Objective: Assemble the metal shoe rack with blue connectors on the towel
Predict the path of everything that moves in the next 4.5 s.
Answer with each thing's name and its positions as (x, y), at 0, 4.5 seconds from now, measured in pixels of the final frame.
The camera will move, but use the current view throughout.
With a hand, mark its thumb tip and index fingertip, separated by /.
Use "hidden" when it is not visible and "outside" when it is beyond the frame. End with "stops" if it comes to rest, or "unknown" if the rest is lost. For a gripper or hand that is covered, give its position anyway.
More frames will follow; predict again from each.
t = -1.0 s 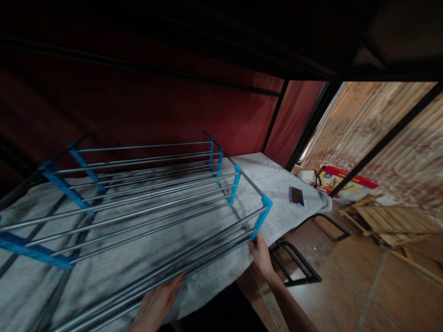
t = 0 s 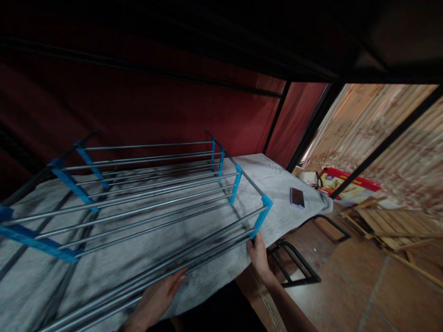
metal shoe rack with blue connectors: (158, 204) (158, 214)
right hand: (250, 242)/(249, 233) (155, 267)/(136, 266)

